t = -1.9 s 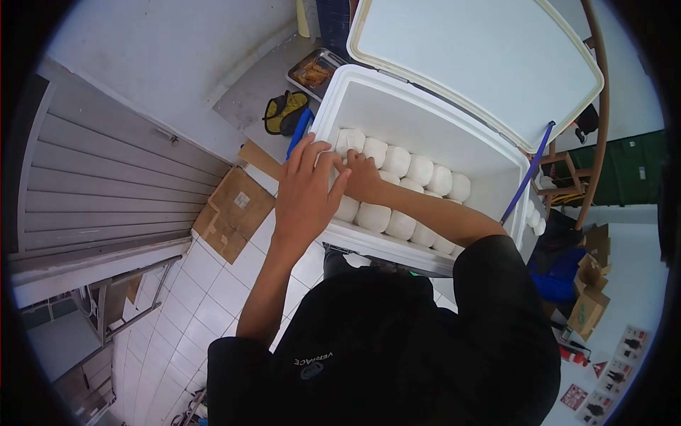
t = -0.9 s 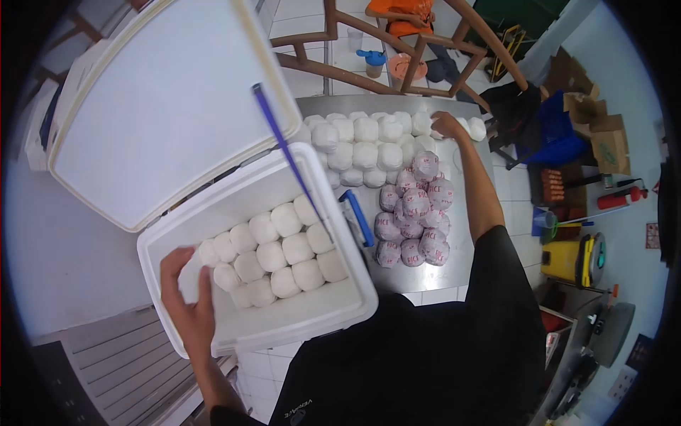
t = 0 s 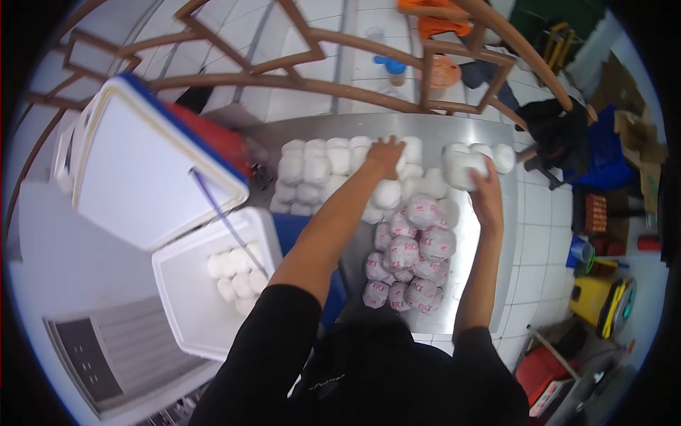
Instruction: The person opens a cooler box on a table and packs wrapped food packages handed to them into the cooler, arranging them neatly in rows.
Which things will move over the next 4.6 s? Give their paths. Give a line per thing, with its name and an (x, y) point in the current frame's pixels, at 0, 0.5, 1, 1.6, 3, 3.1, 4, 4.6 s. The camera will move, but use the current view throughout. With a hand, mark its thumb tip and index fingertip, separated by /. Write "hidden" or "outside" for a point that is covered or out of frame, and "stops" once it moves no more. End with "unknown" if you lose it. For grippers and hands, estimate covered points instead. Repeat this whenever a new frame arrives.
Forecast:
white wrapped package: (392, 158) (240, 283) (245, 307) (250, 302) (263, 300) stops
white wrapped package: (464, 169) (466, 246) (414, 299) (394, 322) (197, 303) (216, 288) (275, 251) hidden
white wrapped package: (456, 151) (456, 151) (456, 151) (456, 151) (456, 151) (456, 151) (453, 154) (243, 300)
left hand: (395, 179)/(401, 144) (211, 332)/(231, 284) (235, 326)/(238, 305) (240, 319)/(234, 297) (211, 310)/(227, 281) (222, 288)/(240, 271) (272, 241)/(274, 242) (236, 305)/(241, 276)
right hand: (472, 168)/(471, 154) (488, 247)/(474, 229) (432, 309)/(428, 287) (407, 336)/(409, 314) (214, 312)/(206, 284) (239, 292)/(231, 265) (435, 150)/(449, 128) (259, 312)/(252, 278)

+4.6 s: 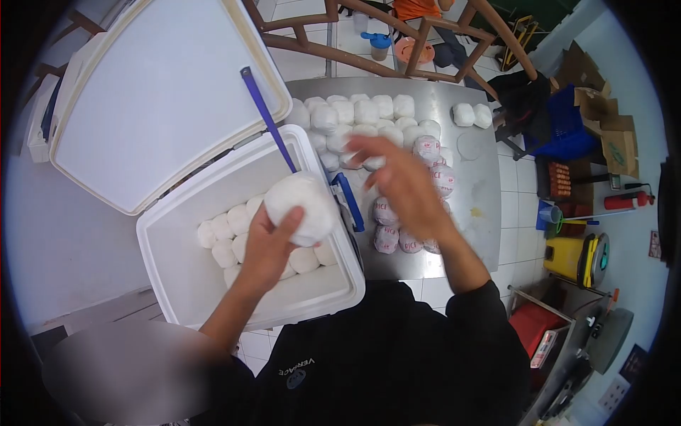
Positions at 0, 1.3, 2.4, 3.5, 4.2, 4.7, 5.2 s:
white wrapped package: (301, 208) hidden (311, 220) stops
white wrapped package: (463, 114) (323, 191) (325, 252) stops
white wrapped package: (482, 115) (482, 115) (486, 96) (272, 201) stops
white wrapped package: hidden hidden (381, 141) (384, 123) (255, 232) (286, 232) (287, 231)
white wrapped package: hidden hidden hidden hidden hidden (361, 136) (266, 235)
left hand: (299, 209)/(294, 184) (330, 221)/(324, 177) (321, 256)/(304, 247) (269, 196)/(269, 202) (249, 226)/(255, 215) (288, 229)/(286, 231) (227, 244)/(255, 216)
right hand: (371, 173)/(352, 142) (348, 207)/(343, 140) (478, 94)/(487, 89) (385, 137)/(383, 104) (312, 165)/(299, 144) (358, 151)/(358, 125) (277, 264)/(243, 220)

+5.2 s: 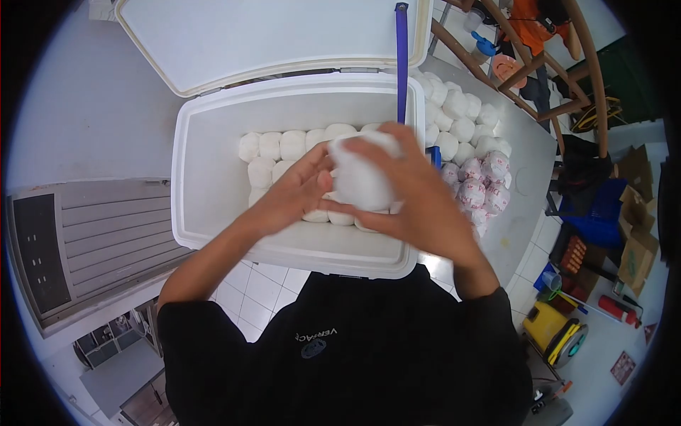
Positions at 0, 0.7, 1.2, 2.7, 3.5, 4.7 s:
white wrapped package: (365, 173) (339, 210) stops
white wrapped package: hidden (429, 87) (447, 72) (309, 139) stops
white wrapped package: hidden hidden hidden (415, 129) (312, 174) (310, 175)
white wrapped package: hidden hidden hidden hidden (425, 131) (305, 211)
left hand: (324, 163)/(350, 147) (342, 214)/(337, 195) (340, 212)/(324, 195) (305, 122)/(302, 115) (314, 173)/(314, 171) (314, 202)/(310, 207)
right hand: (365, 208)/(356, 145) (404, 99)/(413, 71) (436, 72)/(455, 54) (403, 163)/(404, 88) (422, 137)/(422, 126) (437, 144)/(439, 136)

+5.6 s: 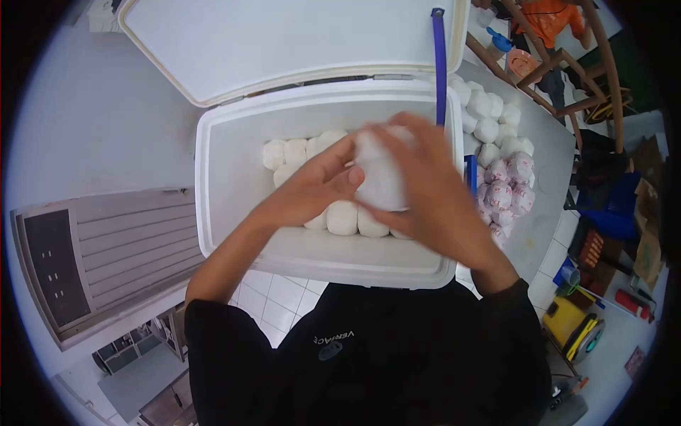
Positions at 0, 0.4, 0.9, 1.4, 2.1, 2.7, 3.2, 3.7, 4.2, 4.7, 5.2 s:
white wrapped package: (383, 167) (305, 160) (309, 151) stops
white wrapped package: hidden (481, 88) (469, 84) (362, 171) (310, 184) stops
white wrapped package: hidden hidden hidden (491, 111) (475, 99) (352, 166) (312, 215) stops
white wrapped package: hidden hidden hidden hidden hidden (472, 117) (472, 117) (465, 123) (456, 156) (272, 172) (280, 151)
left hand: (379, 199)/(373, 175) (311, 156)/(305, 155) (304, 134)/(292, 144) (369, 174)/(366, 128) (314, 184)/(296, 173) (366, 171)/(353, 127) (315, 210)/(312, 201) (311, 225)/(295, 200) (486, 187)/(465, 118) (273, 171)/(270, 168) (278, 148)/(265, 143)
right hand: (376, 201)/(375, 127) (473, 91)/(478, 71) (462, 96)/(475, 71) (385, 205)/(369, 141) (467, 115)/(471, 89) (398, 210)/(399, 119) (480, 120)/(494, 105) (459, 140)/(463, 112) (460, 176)/(477, 87) (501, 151)/(512, 132) (514, 137)/(521, 128)

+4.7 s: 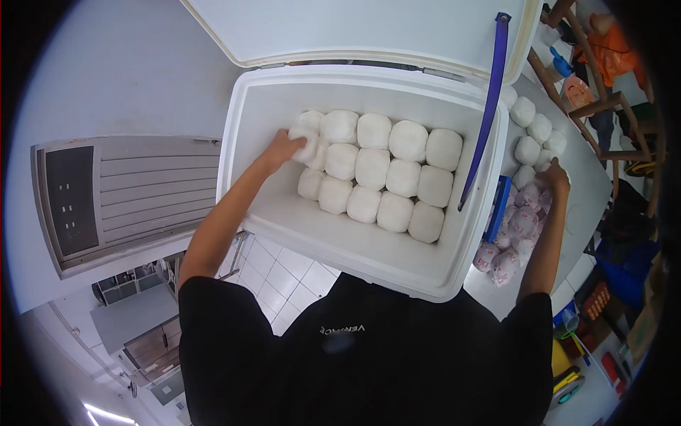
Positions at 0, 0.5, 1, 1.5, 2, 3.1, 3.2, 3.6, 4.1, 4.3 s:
white wrapped package: (304, 144) (316, 124) stops
white wrapped package: (547, 164) (557, 172) (521, 142) (311, 154) stops
white wrapped package: hidden hidden hidden hidden (527, 151) (301, 189) (295, 188) (307, 188) stops
left hand: (306, 142)/(303, 138) (314, 120)/(303, 113) (517, 235)/(505, 111) (318, 152)/(319, 148) (325, 154)/(308, 142) (219, 171)/(213, 162) (219, 170)/(213, 163) (219, 169)/(213, 159) (223, 162)/(220, 153) (223, 160)/(222, 151)
right hand: (538, 177)/(553, 161) (554, 167)/(564, 160) (517, 170)/(558, 106) (549, 137)/(557, 130) (516, 149)/(529, 132) (278, 205)/(281, 187) (274, 205)/(280, 179) (293, 200)/(285, 181) (300, 169)/(289, 152) (419, 114)/(407, 88)

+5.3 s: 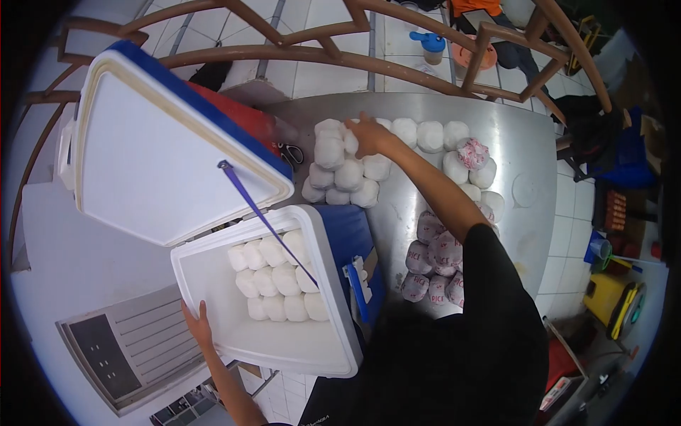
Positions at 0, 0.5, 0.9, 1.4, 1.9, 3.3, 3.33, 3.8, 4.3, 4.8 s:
white wrapped package: (352, 138) (357, 145) (185, 303) (225, 280) (233, 281) (230, 291) (230, 291) (230, 291) hidden hidden
white wrapped package: hidden hidden hidden hidden hidden (352, 144) (352, 145) (195, 305) (216, 264) (219, 263)
left hand: (201, 303)/(183, 300) (179, 297)/(175, 285) (187, 303)/(186, 278) (227, 274)/(220, 283) (229, 279)/(244, 286) (224, 280)/(214, 266) (216, 279)/(205, 264) (194, 333)/(187, 285) (226, 267)/(211, 265) (231, 268)/(213, 261)
right hand: (360, 160)/(343, 124) (356, 148)/(356, 125) (250, 233)/(234, 194) (348, 151)/(347, 132) (360, 151)/(358, 129) (331, 151)/(341, 134) (334, 146)/(345, 129) (220, 311)/(191, 276) (254, 320)/(240, 307) (255, 322)/(241, 307)

